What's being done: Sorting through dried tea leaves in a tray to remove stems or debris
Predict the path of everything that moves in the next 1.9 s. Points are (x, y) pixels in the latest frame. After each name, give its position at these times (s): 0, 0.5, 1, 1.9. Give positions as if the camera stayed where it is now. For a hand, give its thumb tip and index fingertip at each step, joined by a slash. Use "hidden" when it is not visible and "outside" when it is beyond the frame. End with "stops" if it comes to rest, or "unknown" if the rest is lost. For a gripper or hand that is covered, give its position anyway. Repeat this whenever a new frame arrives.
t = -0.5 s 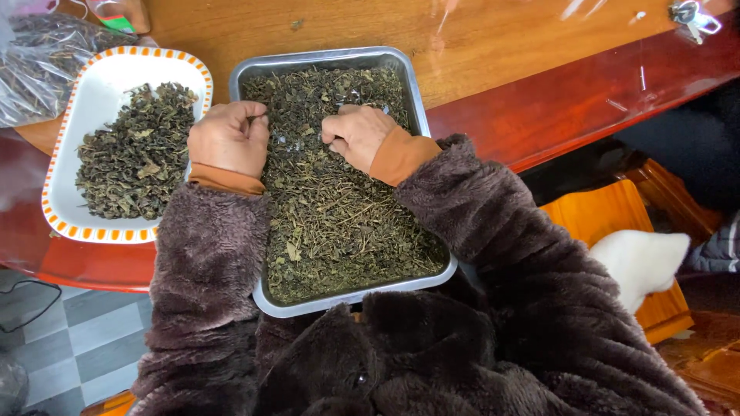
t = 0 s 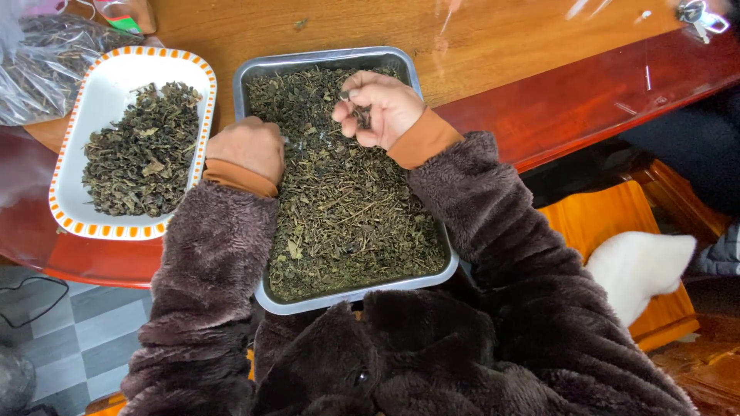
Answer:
left hand: (273, 135)/(265, 148) (299, 126)/(302, 118) (304, 137)/(312, 135) (288, 120)/(291, 122)
right hand: (352, 103)/(347, 94) (322, 137)/(315, 137) (334, 100)/(337, 108) (326, 142)/(323, 140)

